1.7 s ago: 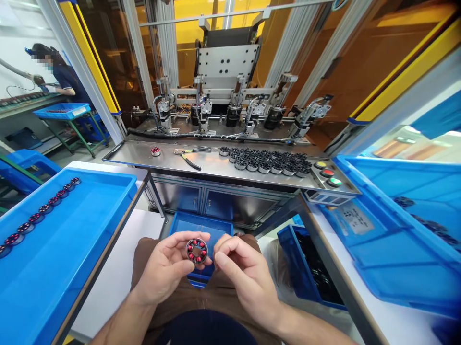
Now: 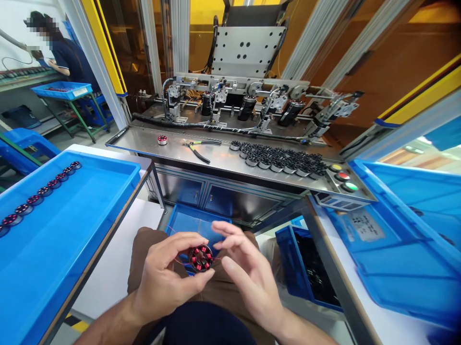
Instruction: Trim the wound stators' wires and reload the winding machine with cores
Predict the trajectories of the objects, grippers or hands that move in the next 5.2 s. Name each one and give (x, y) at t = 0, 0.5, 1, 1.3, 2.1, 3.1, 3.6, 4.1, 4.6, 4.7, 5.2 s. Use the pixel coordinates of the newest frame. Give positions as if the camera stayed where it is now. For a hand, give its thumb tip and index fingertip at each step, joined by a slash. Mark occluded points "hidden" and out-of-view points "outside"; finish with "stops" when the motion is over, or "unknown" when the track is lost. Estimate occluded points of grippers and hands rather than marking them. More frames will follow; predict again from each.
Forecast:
wound stator with red coils: (201, 258) (205, 262) (203, 260) (202, 259) (203, 254) (205, 257) (205, 262) (210, 265) (219, 268) (220, 266) (214, 262)
left hand: (209, 269)/(207, 243) (211, 268)/(213, 246) (211, 273)/(209, 247) (211, 274)/(208, 244) (212, 267)/(209, 238) (208, 267)/(212, 242) (211, 273)/(215, 245) (219, 285)/(221, 251) (231, 289)/(230, 262) (229, 287)/(231, 259) (228, 282)/(215, 244)
right hand: (224, 258)/(222, 252) (217, 259)/(220, 271) (220, 253)/(228, 270) (219, 248)/(225, 262) (233, 266)/(231, 277) (229, 264)/(227, 272) (226, 269)/(225, 274) (233, 290)/(231, 260) (231, 298)/(226, 293) (230, 285)/(230, 288) (236, 270)/(230, 271)

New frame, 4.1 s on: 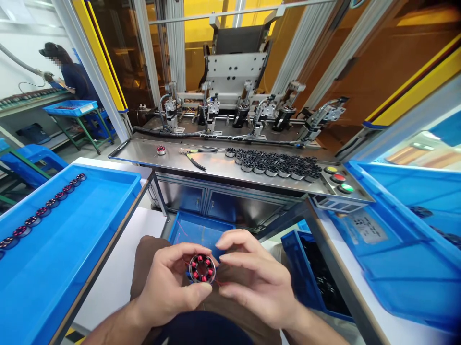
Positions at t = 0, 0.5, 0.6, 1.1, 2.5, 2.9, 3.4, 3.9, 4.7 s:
wound stator with red coils: (202, 269) (209, 272) (210, 269) (204, 266) (208, 266) (208, 258) (210, 266) (208, 265) (207, 267)
left hand: (211, 289)/(212, 255) (220, 292)/(222, 267) (218, 290)/(222, 264) (219, 285)/(204, 249) (198, 268)/(212, 264) (208, 278)/(207, 254) (215, 282)/(210, 253) (209, 282)/(206, 253) (204, 280)/(207, 257)
right hand: (221, 292)/(218, 263) (218, 299)/(212, 294) (219, 287)/(215, 289) (225, 274)/(217, 274) (224, 269)/(219, 274) (226, 259)/(223, 274) (218, 254)/(220, 273) stops

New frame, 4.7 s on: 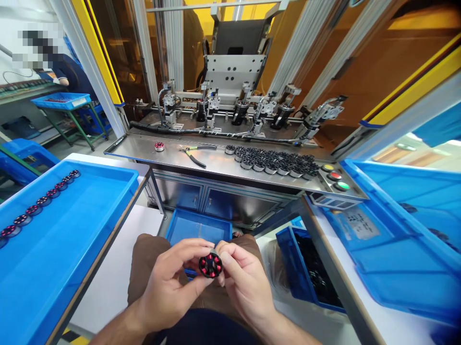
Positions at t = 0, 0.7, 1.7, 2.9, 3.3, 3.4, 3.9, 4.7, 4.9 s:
wound stator with red coils: (210, 265) (215, 271) (203, 276) (200, 296) (194, 270) (192, 274) (204, 268) (198, 243) (199, 242)
left hand: (208, 279)/(212, 256) (216, 278)/(223, 265) (196, 248)/(209, 271) (190, 253)/(215, 284) (196, 308)/(184, 250) (186, 299)/(183, 246) (201, 279)/(215, 261) (202, 262)/(197, 240) (202, 261)/(197, 239)
right hand: (220, 250)/(221, 271) (236, 287)/(233, 276) (228, 281)/(218, 281) (221, 282)/(214, 294) unknown

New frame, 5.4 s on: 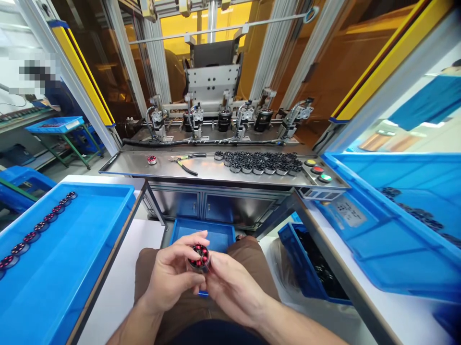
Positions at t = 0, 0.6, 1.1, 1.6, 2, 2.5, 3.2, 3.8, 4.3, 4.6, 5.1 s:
wound stator with red coils: (200, 257) (205, 263) (201, 259) (199, 264) (201, 281) (194, 269) (193, 260) (185, 267) (159, 264) (161, 262) (166, 260)
green and black cutting pliers: (187, 163) (187, 163) (187, 163) (187, 163) (187, 163) (187, 163) (187, 163) (187, 163) (182, 166) (190, 166) (214, 243)
left hand: (205, 281)/(198, 254) (211, 277)/(207, 249) (198, 263)/(203, 250) (197, 268)/(204, 253) (197, 284)/(207, 272) (196, 279)/(197, 259) (199, 273)/(194, 249) (188, 278)/(186, 257) (161, 283)/(157, 270) (163, 278)/(162, 264) (169, 274)/(167, 261)
right hand: (211, 258)/(192, 267) (218, 277)/(211, 253) (212, 275)/(215, 288) (206, 272)/(211, 271) (218, 254)/(223, 259) (221, 278)/(216, 275) (221, 251)/(225, 261) (206, 243)/(210, 248) (179, 175)/(182, 162) (188, 172)/(189, 164) (215, 261)/(206, 231)

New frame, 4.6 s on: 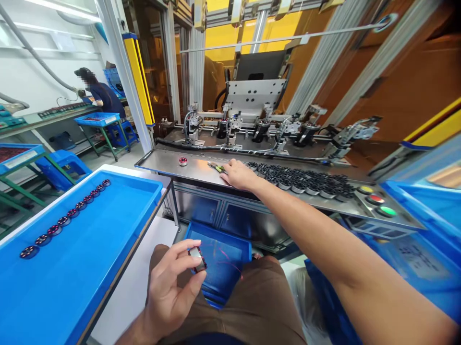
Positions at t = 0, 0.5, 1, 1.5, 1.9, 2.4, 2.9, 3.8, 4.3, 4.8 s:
wound stator with red coils: (197, 260) (201, 258) (224, 262) (223, 264) (226, 269) (229, 276) (231, 280) (229, 275) stops
green and black cutting pliers: (221, 170) (247, 253) (255, 308) (253, 307) (255, 308) (257, 307) (254, 303) (279, 322) (272, 322) (265, 322)
left hand: (196, 275)/(200, 262) (202, 273)/(204, 259) (222, 278)/(227, 264) (221, 281)/(227, 266) (223, 286)/(230, 274) (223, 292)/(227, 265) (225, 296)/(230, 271) (218, 285)/(230, 273) (214, 281)/(225, 286) (213, 279)/(220, 285)
right hand: (219, 175)/(220, 168) (249, 272)/(239, 238) (255, 327)/(242, 281) (257, 325)/(241, 282) (256, 327)/(239, 279) (261, 325)/(243, 279) (259, 322)/(242, 276) outside/(258, 294) unknown

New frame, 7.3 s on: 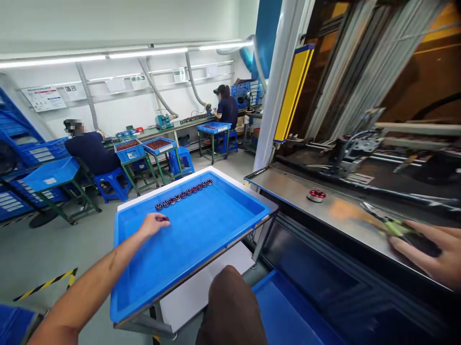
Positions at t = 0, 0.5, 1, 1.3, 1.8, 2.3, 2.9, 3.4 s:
wound stator with red coils: (163, 219) (152, 209) (153, 208) (153, 208) (153, 208) (153, 208) (153, 208) hidden
green and black cutting pliers: hidden hidden hidden (403, 231) (393, 212) (403, 212) (430, 233) outside
wound stator with red coils: (316, 196) (316, 196) (316, 196) (316, 196) (316, 196) (323, 179) (342, 246) outside
left hand: (170, 218)/(170, 217) (155, 210)/(151, 207) (181, 211)/(180, 206) (184, 208)/(182, 203) (267, 179)/(265, 173) (328, 177)/(327, 175) (359, 270)/(329, 224) outside

